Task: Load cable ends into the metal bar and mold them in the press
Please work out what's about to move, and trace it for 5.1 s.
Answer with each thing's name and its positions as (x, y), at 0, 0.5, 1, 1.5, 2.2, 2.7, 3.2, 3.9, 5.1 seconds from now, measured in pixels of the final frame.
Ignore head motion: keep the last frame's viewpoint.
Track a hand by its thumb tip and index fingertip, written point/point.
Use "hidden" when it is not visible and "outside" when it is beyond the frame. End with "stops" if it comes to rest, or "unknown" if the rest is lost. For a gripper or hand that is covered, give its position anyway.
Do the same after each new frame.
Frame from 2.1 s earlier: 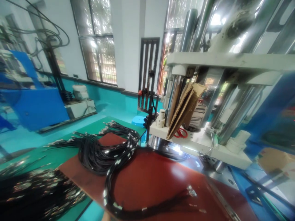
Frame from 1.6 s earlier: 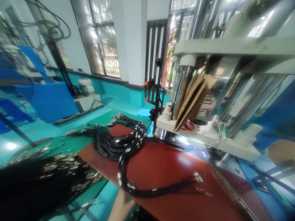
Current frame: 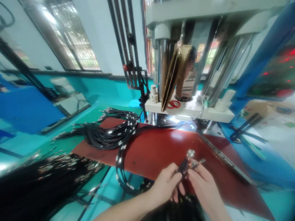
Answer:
bunch of black cables with metal ends: (127, 187) (128, 185) (126, 186) (126, 185) (125, 182) (124, 180) (121, 181) (121, 184) (120, 183)
long slotted metal bar: (225, 159) (225, 159) (225, 159) (225, 159) (225, 159) (225, 159) (217, 158) (200, 156) (195, 157)
left hand: (181, 172)/(180, 176) (179, 166)/(179, 172) (181, 173)/(181, 172) (191, 177)/(188, 175) (199, 167)/(198, 173) (190, 155)/(189, 158) (185, 157)/(182, 157) (195, 173)/(192, 177) (195, 169)/(192, 169)
right hand: (190, 168)/(188, 162) (182, 162)/(184, 168) (193, 155)/(192, 150) (187, 145)/(182, 144) (185, 147)/(180, 149) (201, 149)/(197, 145) (220, 172)/(222, 175) (202, 161)/(195, 158) (199, 159)/(195, 154)

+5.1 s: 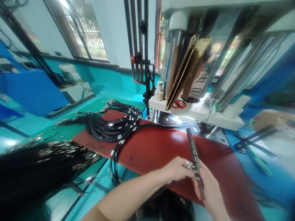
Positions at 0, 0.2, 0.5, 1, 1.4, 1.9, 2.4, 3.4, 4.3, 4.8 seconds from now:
long slotted metal bar: (195, 163) (194, 161) (194, 161) (191, 161) (190, 160) (188, 160) (188, 160) (185, 162) (179, 159) (179, 157)
left hand: (194, 176)/(191, 175) (194, 175)/(192, 175) (193, 174)/(192, 176) (189, 163)/(186, 168) (189, 168)/(187, 169) (186, 160)/(185, 165) (182, 156)/(178, 158) (181, 155)/(181, 160) (184, 157)/(179, 159) (184, 157)/(178, 158)
right hand: (200, 165)/(195, 160) (199, 165)/(195, 160) (199, 165)/(196, 159) (197, 165)/(195, 160) (198, 167)/(196, 161) (195, 166)/(194, 160) (197, 168)/(195, 161) (195, 167)/(192, 160) (192, 172)/(189, 161) (195, 167)/(188, 161)

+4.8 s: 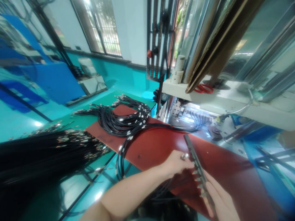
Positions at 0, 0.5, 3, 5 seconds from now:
bunch of black cables with metal ends: (120, 171) (121, 172) (124, 157) (152, 133)
long slotted metal bar: (199, 172) (198, 171) (202, 165) hidden
bunch of black cables with molded plugs: (171, 127) (171, 127) (171, 127) (202, 131)
left hand: (197, 166)/(189, 166) (196, 164)/(189, 164) (188, 139)/(186, 140) (200, 130)/(193, 135)
right hand: (209, 180)/(199, 170) (204, 181)/(197, 170) unknown

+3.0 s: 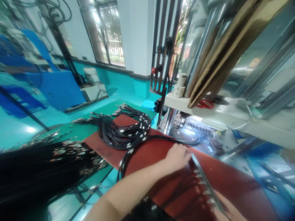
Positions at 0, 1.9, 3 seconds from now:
bunch of black cables with metal ends: (122, 172) (151, 144) (151, 144)
long slotted metal bar: (206, 184) hidden (216, 194)
bunch of black cables with molded plugs: (174, 141) (205, 143) outside
long slotted metal bar: (196, 126) hidden outside
left hand: (190, 154)/(188, 155) (202, 145)/(194, 148) outside

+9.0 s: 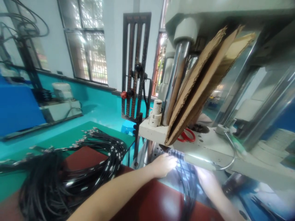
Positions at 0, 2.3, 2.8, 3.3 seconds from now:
left hand: (172, 168)/(177, 166) (180, 168)/(181, 155) (185, 168)/(181, 154) (173, 153)/(173, 150)
right hand: (200, 171)/(193, 166) (187, 165)/(178, 156) (183, 161)/(179, 158) (195, 159)/(196, 159)

